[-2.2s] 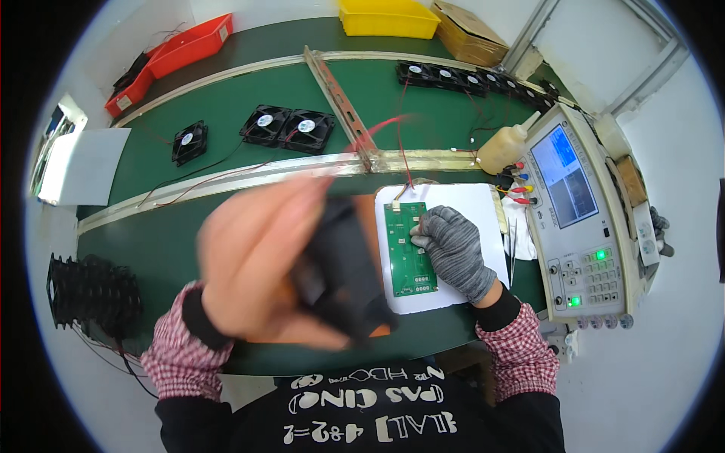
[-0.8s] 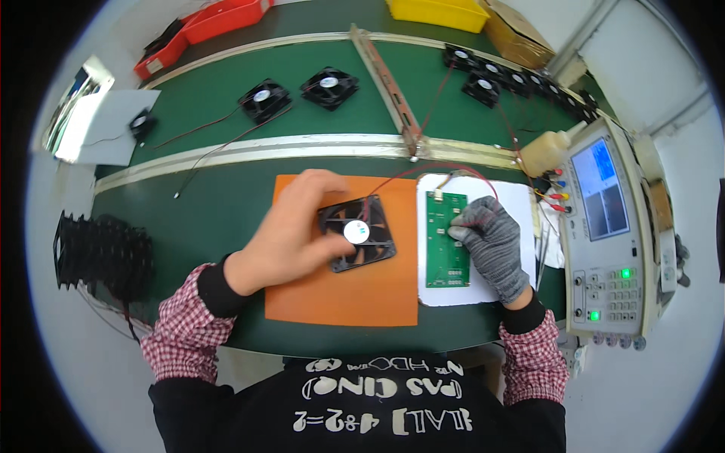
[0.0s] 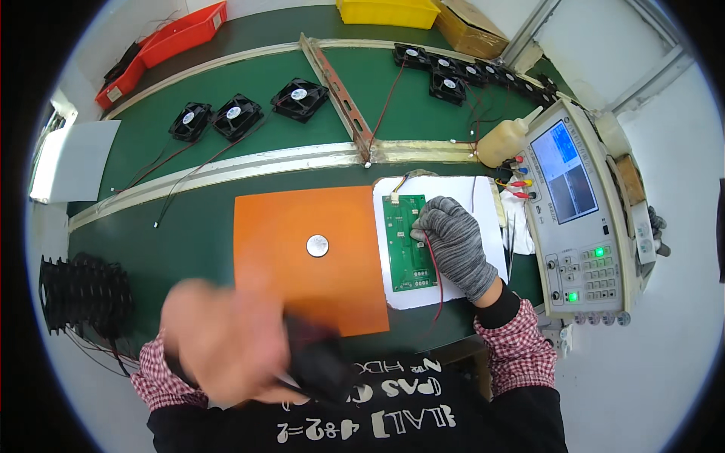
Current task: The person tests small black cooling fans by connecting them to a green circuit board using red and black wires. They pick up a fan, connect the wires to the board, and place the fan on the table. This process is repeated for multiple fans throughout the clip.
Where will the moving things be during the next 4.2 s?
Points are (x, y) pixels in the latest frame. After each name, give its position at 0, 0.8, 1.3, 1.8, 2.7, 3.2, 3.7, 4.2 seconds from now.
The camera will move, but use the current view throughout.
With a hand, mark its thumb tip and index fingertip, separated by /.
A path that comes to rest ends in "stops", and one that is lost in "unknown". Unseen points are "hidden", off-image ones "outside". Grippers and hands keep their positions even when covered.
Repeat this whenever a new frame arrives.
small black cooling fan: (315, 357) (388, 295) (484, 89) stops
small black cooling fan: (299, 99) (299, 99) (315, 114) (186, 129) (323, 269) (249, 351) (408, 87) (444, 105)
small black cooling fan: (237, 117) (237, 117) (237, 117) (237, 117) (237, 117) (237, 117) (298, 115) (319, 116)
left hand: (290, 367)/(287, 319) (349, 321)/(354, 319) (322, 135)/(322, 88) (190, 113)/(176, 115) (327, 297)/(321, 249) (273, 380)/(246, 280) (373, 137)/(356, 46) (327, 136)/(309, 94)
right hand: (414, 235)/(418, 228) (410, 236)/(419, 228) (418, 235)/(423, 203) (430, 321)/(422, 312) (421, 232)/(416, 223) (420, 234)/(416, 227) (424, 224)/(422, 218) (429, 214)/(433, 201)

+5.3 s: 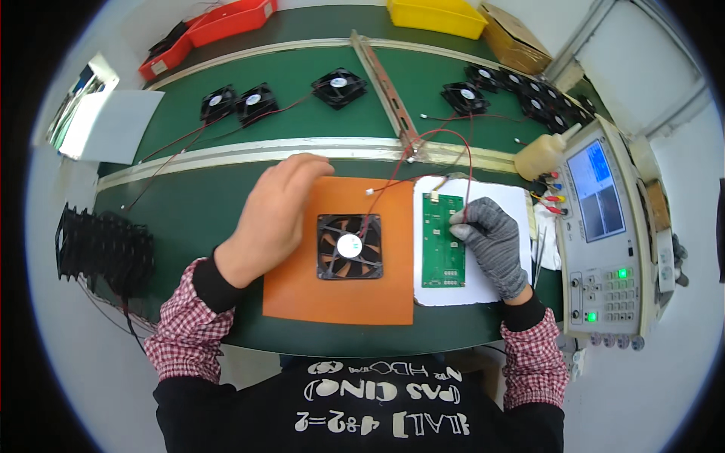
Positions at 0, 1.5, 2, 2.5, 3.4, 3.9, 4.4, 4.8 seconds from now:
small black cooling fan: (339, 87) (355, 89) (354, 146) (355, 240) (256, 266) (429, 83) (439, 65) (439, 65)
small black cooling fan: (256, 103) (256, 103) (256, 103) (256, 103) (256, 103) (256, 103) (279, 137) (301, 170)
left hand: (317, 221)/(337, 186) (367, 100)/(342, 63) (367, 297)/(396, 297) (320, 214)/(349, 195) (247, 353)/(324, 238) (409, 128)/(404, 56) (424, 322)/(456, 315) (294, 189)/(316, 153)
right hand: (455, 230)/(455, 222) (458, 222)/(466, 203) (445, 261)/(432, 241) (451, 234)/(457, 225) (443, 241)/(453, 229) (453, 224)/(465, 217) (451, 252)/(454, 219) (461, 228)/(459, 217)

